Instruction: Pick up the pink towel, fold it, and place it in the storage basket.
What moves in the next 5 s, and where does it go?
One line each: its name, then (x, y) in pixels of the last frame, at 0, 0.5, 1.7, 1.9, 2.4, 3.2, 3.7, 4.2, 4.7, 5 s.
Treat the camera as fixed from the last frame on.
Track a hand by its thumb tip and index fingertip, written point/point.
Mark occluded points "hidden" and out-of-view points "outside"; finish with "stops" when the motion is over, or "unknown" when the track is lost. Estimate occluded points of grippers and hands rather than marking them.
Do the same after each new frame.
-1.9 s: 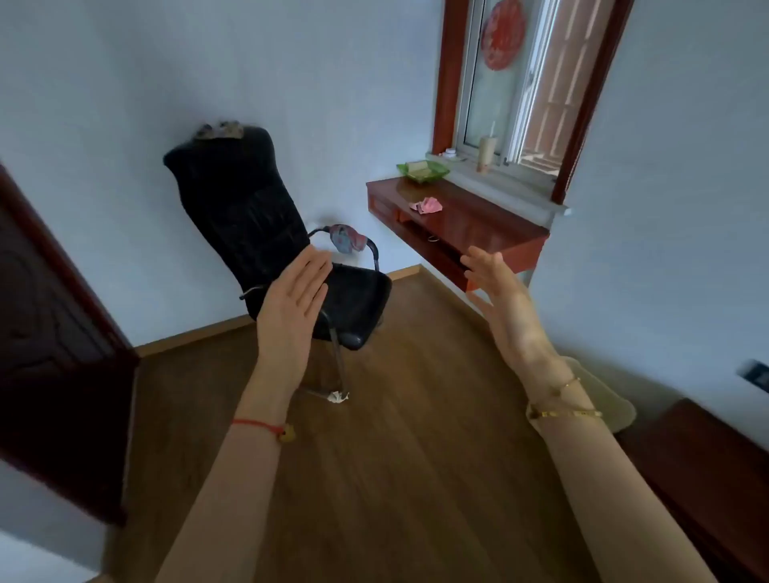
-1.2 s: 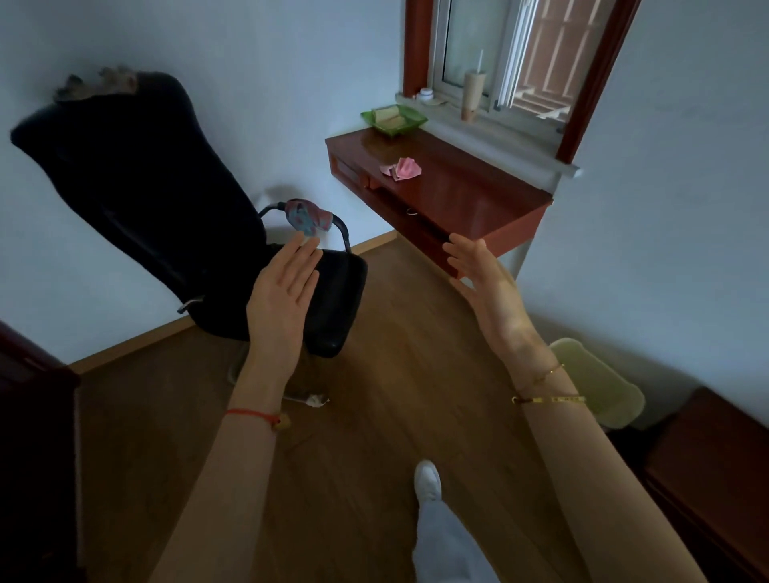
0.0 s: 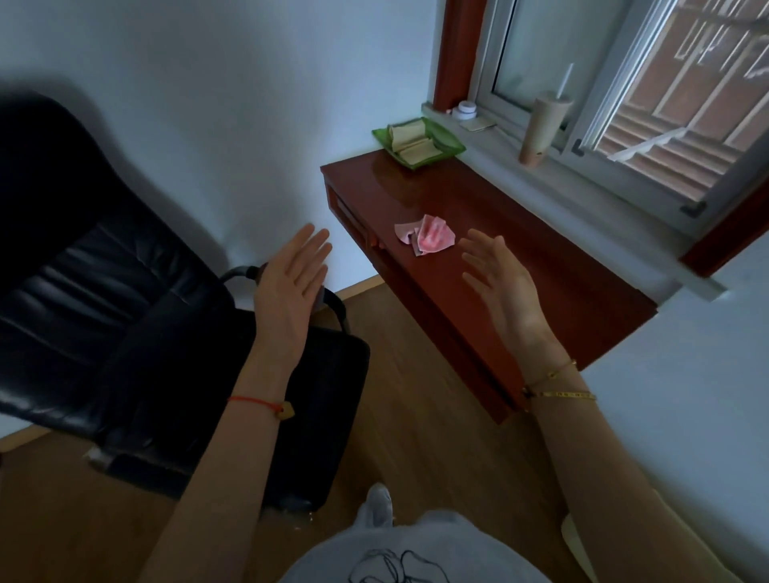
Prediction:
pink floral towel: (427, 234) (427, 234) (423, 229) (425, 227) (449, 177) (468, 215) (469, 244) (465, 253) (462, 259) (464, 235)
left hand: (289, 247)/(315, 230) (335, 191)/(353, 187) (398, 235)/(396, 227) (399, 232)/(396, 229) (419, 154)/(422, 145) (436, 171)/(443, 159) (424, 236)/(426, 229) (415, 251)/(417, 246) (423, 256)/(417, 254) (427, 225)/(427, 222)
right hand: (495, 236)/(467, 232) (481, 195)/(464, 194) (432, 234)/(433, 238) (448, 224)/(447, 226) (508, 163)/(506, 162) (538, 197)/(538, 192) (515, 266)/(514, 267) (502, 264)/(502, 266) (436, 228)/(438, 233) (458, 204)/(460, 207)

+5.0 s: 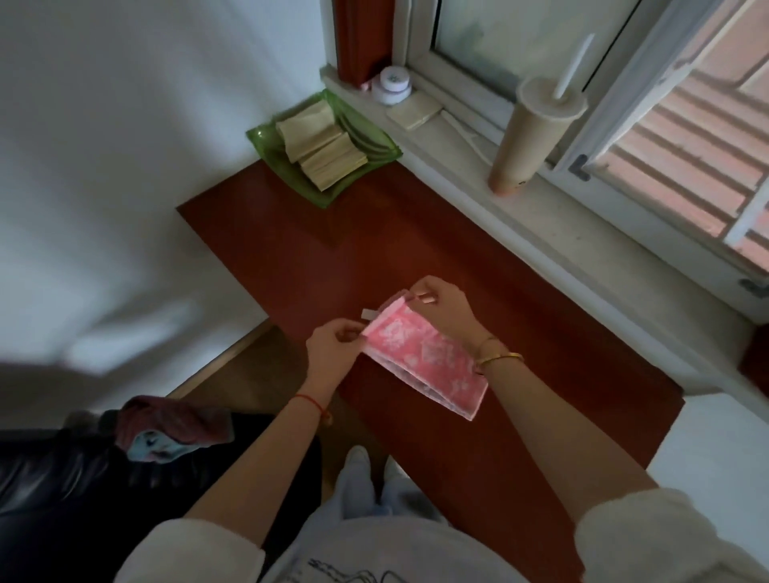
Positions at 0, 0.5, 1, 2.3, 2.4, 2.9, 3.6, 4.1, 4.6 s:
pink floral towel: (425, 353) (459, 340) (450, 391) (430, 396) (434, 397) (573, 465) outside outside outside
left hand: (365, 339)/(364, 329) (426, 305)/(436, 288) (434, 319)/(444, 303) (408, 361)/(404, 352) (416, 365)/(411, 358) (557, 417)/(547, 405) outside outside outside
right hand: (407, 299)/(411, 298) (511, 319)/(521, 306) (503, 330)/(507, 329) (465, 377)/(468, 373) (470, 382)/(476, 375) (617, 467)/(626, 466) outside outside outside

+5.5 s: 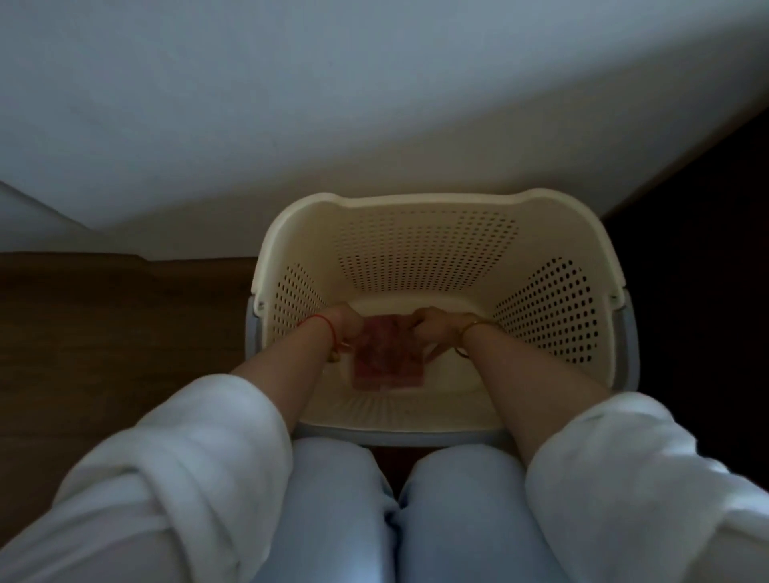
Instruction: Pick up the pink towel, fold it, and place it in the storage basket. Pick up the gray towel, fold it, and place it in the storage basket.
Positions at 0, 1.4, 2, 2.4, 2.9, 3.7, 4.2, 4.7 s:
pink floral towel: (388, 352) (354, 401) (354, 401) hidden hidden hidden hidden hidden

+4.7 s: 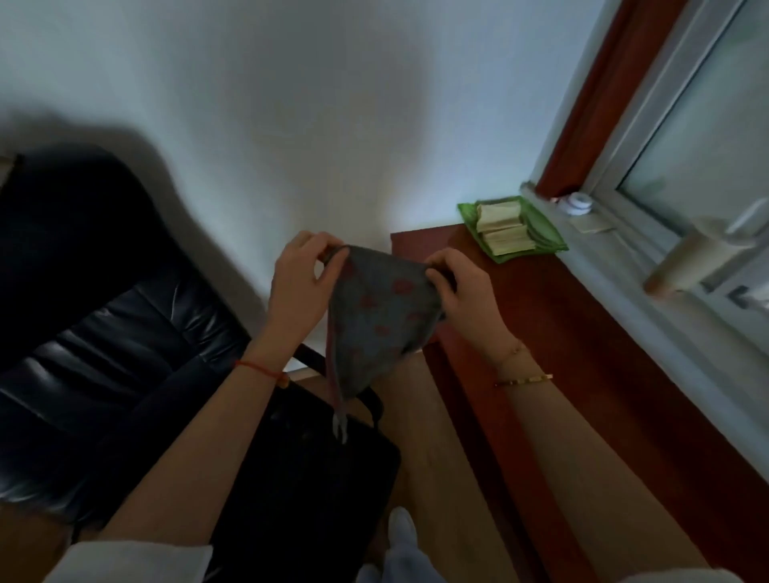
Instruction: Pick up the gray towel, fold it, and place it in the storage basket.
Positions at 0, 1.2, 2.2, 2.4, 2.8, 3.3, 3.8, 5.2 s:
gray and red polka-dot towel: (376, 319) outside (636, 478) (623, 480) (615, 481) (608, 487) (621, 463) (621, 508)
left hand: (342, 250)/(342, 254) outside (579, 452)/(583, 450) (553, 488)/(563, 486) (547, 480)/(545, 474) (541, 484)/(537, 475) (553, 432)/(548, 426) (559, 471)/(567, 469)
right hand: (433, 273)/(429, 271) outside (697, 528)/(697, 523) (664, 568)/(662, 563) (648, 534)/(649, 544) (585, 399)/(580, 386) (651, 399)/(646, 389) (702, 574)/(689, 557)

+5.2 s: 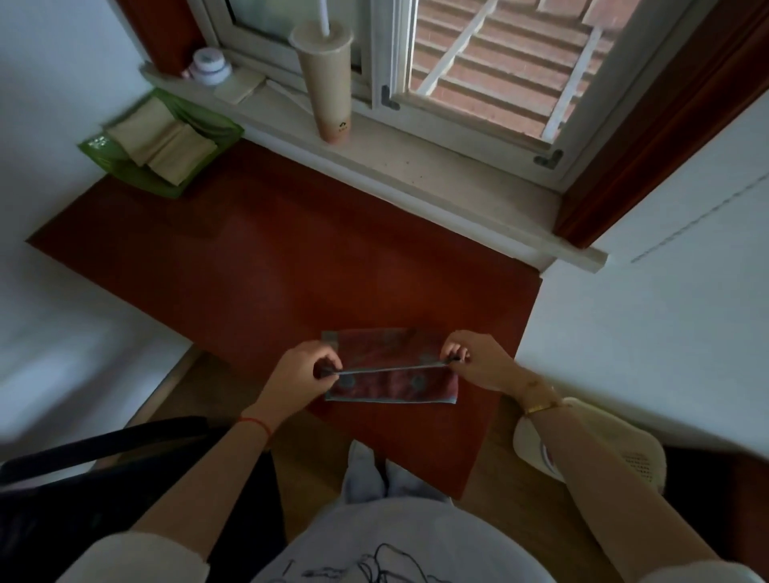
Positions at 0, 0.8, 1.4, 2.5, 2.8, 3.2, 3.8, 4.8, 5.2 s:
gray and red polka-dot towel: (390, 365) (381, 376) (372, 341) (377, 378) (380, 383) (381, 383) (395, 382) outside outside
left hand: (333, 378)/(337, 373) (336, 395)/(318, 390) (325, 335)/(316, 327) (357, 351)/(360, 341) (356, 418)/(366, 408) (354, 366)/(346, 344) (373, 379)/(363, 357) (732, 556)/(735, 548) (757, 506)/outside
right hand: (457, 364)/(446, 359) (346, 336)/(345, 330) (358, 288)/(354, 281) (412, 336)/(403, 333) (425, 408)/(407, 398) (411, 349)/(409, 336) (423, 368)/(422, 349) outside outside

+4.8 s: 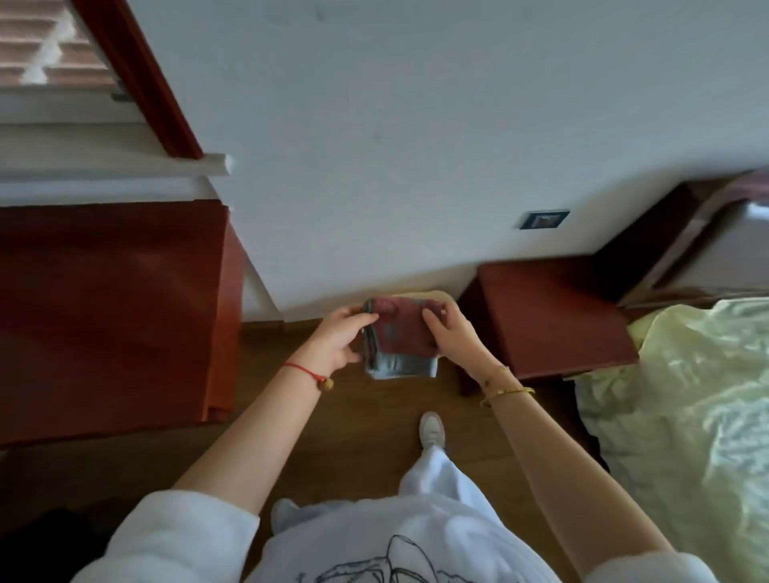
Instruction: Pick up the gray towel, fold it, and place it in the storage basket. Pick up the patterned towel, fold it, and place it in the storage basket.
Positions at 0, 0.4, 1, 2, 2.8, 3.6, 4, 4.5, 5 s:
gray and red polka-dot towel: (401, 337) (459, 289) (423, 333) (426, 342) (426, 342) hidden hidden hidden hidden
left hand: (378, 318)/(380, 312) (436, 284)/(442, 277) (411, 324)/(415, 326) (407, 305)/(406, 308) (315, 325)/(312, 309) unknown
right hand: (424, 309)/(430, 314) (466, 281)/(475, 274) (427, 328)/(424, 327) (428, 312)/(427, 316) (396, 248)/(379, 264) outside unknown

